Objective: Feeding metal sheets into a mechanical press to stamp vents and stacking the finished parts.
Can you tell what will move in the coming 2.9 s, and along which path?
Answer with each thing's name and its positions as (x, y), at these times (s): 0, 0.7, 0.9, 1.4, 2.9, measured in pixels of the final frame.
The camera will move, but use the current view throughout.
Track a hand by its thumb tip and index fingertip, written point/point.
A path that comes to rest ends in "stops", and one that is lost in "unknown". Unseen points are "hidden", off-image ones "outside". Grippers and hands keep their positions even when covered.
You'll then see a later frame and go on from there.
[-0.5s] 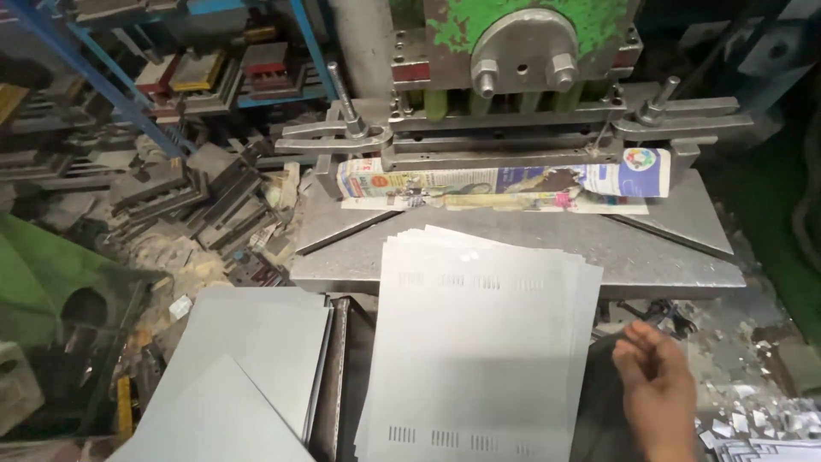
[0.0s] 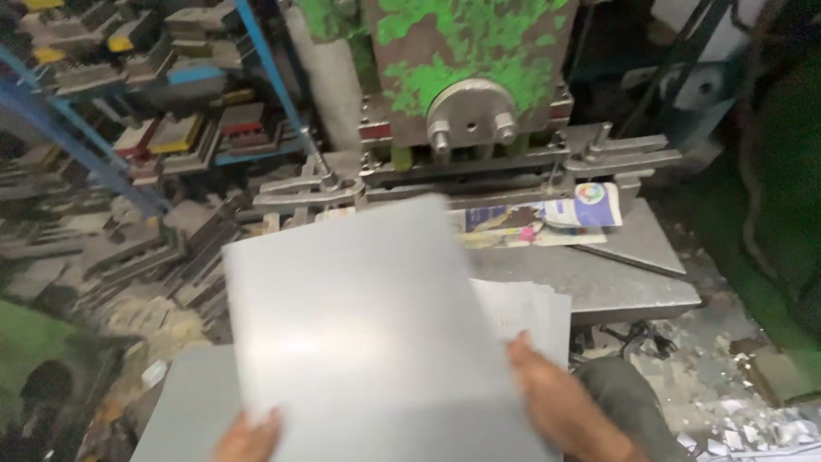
gray metal sheet: (378, 349) (475, 252) stops
left hand: (302, 400)/(307, 379) (393, 224)/(396, 235) (391, 223)/(394, 234) (394, 247)/(389, 237) (398, 253)/(393, 235)
right hand: (524, 363)/(499, 352) (553, 231)/(545, 229) (551, 229)/(545, 226) (563, 258)/(573, 251) (557, 231)/(552, 221)

